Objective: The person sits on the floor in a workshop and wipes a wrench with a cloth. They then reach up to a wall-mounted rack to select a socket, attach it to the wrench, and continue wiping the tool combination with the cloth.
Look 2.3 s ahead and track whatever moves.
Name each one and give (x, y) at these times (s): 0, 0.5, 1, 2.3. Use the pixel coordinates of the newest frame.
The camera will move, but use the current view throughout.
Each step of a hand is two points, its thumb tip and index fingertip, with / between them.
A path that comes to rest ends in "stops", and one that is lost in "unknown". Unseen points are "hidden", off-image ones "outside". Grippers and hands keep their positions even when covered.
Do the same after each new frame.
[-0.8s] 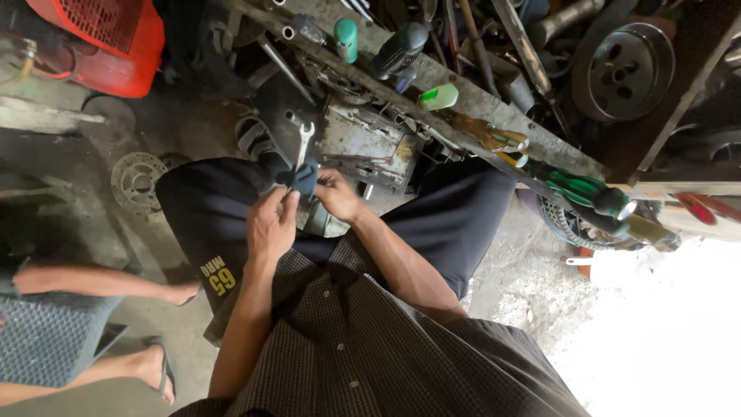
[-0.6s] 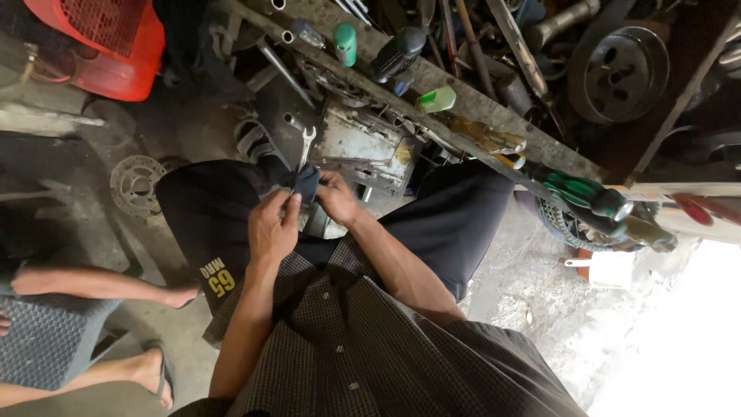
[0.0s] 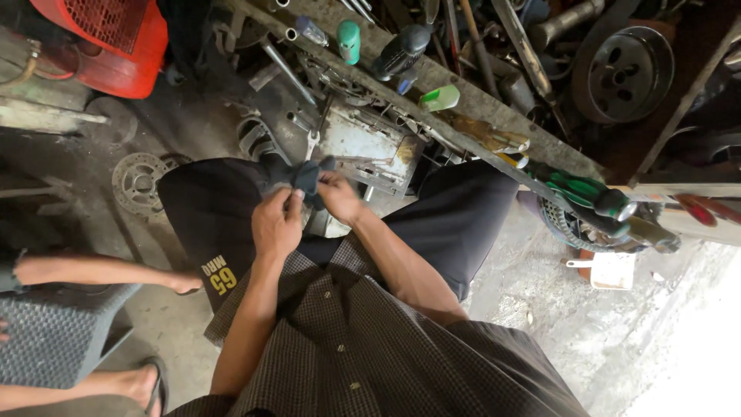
silver open-ended wrench: (304, 169) (313, 179) (318, 182) (316, 186)
dark blue cloth: (308, 177) (323, 160) (331, 157) (331, 158)
left hand: (301, 192)/(295, 200) (310, 201)/(304, 207) (317, 202)/(313, 205) (307, 209)/(312, 219)
right hand: (308, 183)/(300, 184) (322, 166)/(313, 164) (330, 161)/(322, 161) (326, 160)/(322, 141)

